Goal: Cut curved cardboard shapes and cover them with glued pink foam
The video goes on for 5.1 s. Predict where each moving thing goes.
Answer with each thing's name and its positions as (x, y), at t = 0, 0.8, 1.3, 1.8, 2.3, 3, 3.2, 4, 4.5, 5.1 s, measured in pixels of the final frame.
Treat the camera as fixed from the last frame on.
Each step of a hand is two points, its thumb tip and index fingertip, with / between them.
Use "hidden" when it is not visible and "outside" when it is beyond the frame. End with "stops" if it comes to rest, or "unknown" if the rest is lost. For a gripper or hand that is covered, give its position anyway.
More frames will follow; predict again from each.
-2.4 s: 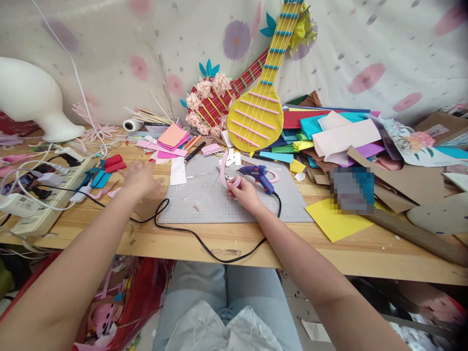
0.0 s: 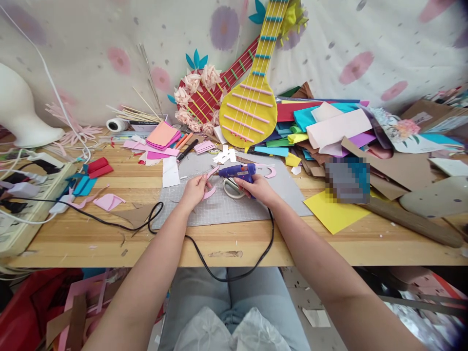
blue hot glue gun: (242, 172) (239, 174) (240, 173) (241, 173) (238, 175) (245, 170) (260, 161) (277, 162) stops
curved cardboard piece covered in pink foam: (207, 180) (208, 182) (208, 181) (208, 181) (207, 181) (208, 180) (207, 179) (209, 182) (209, 188) (211, 191)
left hand: (208, 174)/(211, 186) (209, 174)/(211, 186) (208, 175)/(211, 187) (208, 175)/(211, 186) (209, 174)/(212, 184) (209, 175)/(212, 184) (207, 177)/(212, 175) (212, 172)/(210, 176) (214, 176)/(212, 180) (215, 177)/(213, 180)
right hand: (233, 179)/(241, 189) (230, 182)/(235, 186) (231, 181)/(235, 181) (232, 181)/(236, 177) (231, 183)/(233, 181) (236, 177)/(241, 178) (250, 166)/(253, 172) (267, 149)/(277, 146) (210, 172)/(219, 161) (214, 165)/(223, 157)

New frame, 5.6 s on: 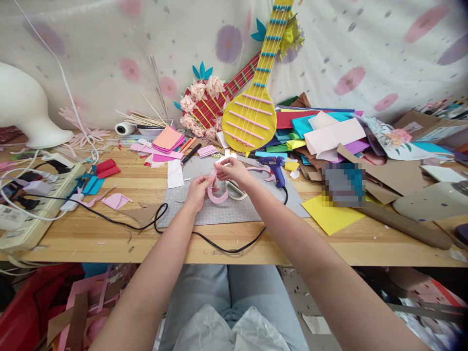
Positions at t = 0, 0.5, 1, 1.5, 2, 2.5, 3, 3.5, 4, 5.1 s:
curved cardboard piece covered in pink foam: (211, 191) (209, 192) (206, 198) (207, 196) (211, 189) (211, 184) (207, 179) (213, 178) (221, 177) (215, 175)
left hand: (216, 177)/(212, 182) (216, 179)/(212, 184) (217, 176)/(211, 184) (215, 174)/(210, 184) (219, 178)/(213, 186) (210, 172)/(214, 179) (204, 168)/(209, 174) (215, 175)/(216, 173) (224, 186)/(221, 185) (217, 184)/(218, 172)

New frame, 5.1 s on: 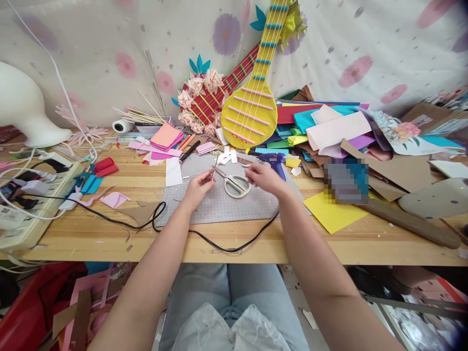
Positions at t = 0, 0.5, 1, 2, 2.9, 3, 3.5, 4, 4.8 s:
blue hot glue gun: (276, 161) (274, 161) (248, 169) (241, 173) (241, 173) (240, 173) (242, 173) (245, 171) (285, 153)
curved cardboard piece covered in pink foam: (214, 173) (204, 170) (207, 175) (207, 179) (207, 179) (207, 179) (207, 179) (209, 177) (211, 174)
left hand: (215, 182)/(217, 170) (209, 174)/(206, 163) (212, 177)/(210, 169) (213, 179)/(214, 175) (212, 179)/(214, 175) stops
right hand: (245, 173)/(248, 179) (266, 168)/(274, 169) (242, 176)/(244, 182) (232, 181)/(235, 183) (232, 181)/(232, 179) (231, 182)/(232, 180) (232, 181)/(233, 178) (235, 178)/(237, 176) (274, 156)/(273, 163)

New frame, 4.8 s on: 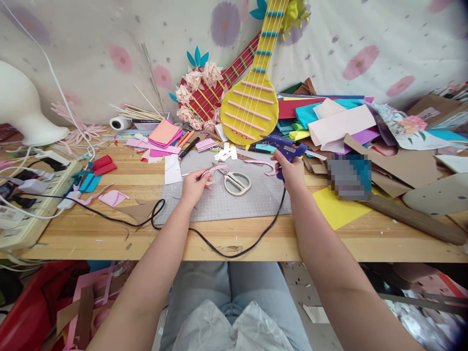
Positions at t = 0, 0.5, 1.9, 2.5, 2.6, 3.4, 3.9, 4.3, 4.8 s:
blue hot glue gun: (286, 148) (280, 156) (280, 158) (280, 158) (280, 158) (280, 158) (280, 158) (281, 158) (260, 163)
left hand: (211, 173)/(212, 171) (212, 171)/(212, 177) (205, 167)/(211, 171) (219, 180)/(216, 172) (221, 182)/(218, 170) (220, 180)/(220, 178) (215, 177)/(213, 177) (211, 174)/(207, 172) (212, 176)/(207, 171)
right hand: (274, 152)/(274, 159) (279, 154)/(299, 147) (223, 176)/(226, 183) (233, 172)/(237, 173) (232, 174)/(238, 175) (226, 178)/(233, 170) (246, 164)/(253, 161) (280, 161)/(292, 159) (251, 174)/(254, 173)

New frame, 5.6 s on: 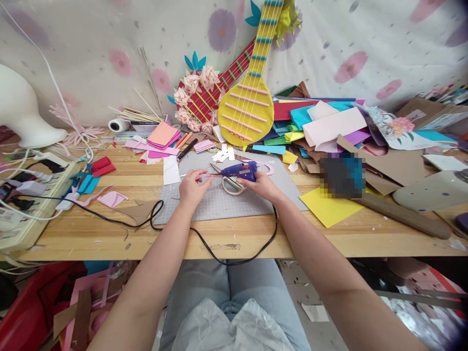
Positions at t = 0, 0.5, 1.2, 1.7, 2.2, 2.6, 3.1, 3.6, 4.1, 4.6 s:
blue hot glue gun: (244, 171) (241, 171) (246, 170) (248, 168) (277, 159) stops
left hand: (211, 177)/(208, 172) (210, 177)/(209, 175) (208, 176)/(207, 175) (207, 175)/(206, 175) (205, 172)/(201, 176) (206, 171)/(200, 179) (212, 175)/(207, 178) (204, 171)/(210, 177) (202, 169)/(207, 178) (201, 169)/(205, 179)
right hand: (236, 181)/(240, 180) (233, 181)/(235, 179) (237, 178)/(241, 178) (239, 176)/(242, 176) (270, 169)/(278, 166) (332, 176)/(337, 168) (270, 177)/(269, 175) (216, 182)/(221, 177) (223, 166)/(222, 178) (219, 171)/(216, 172)

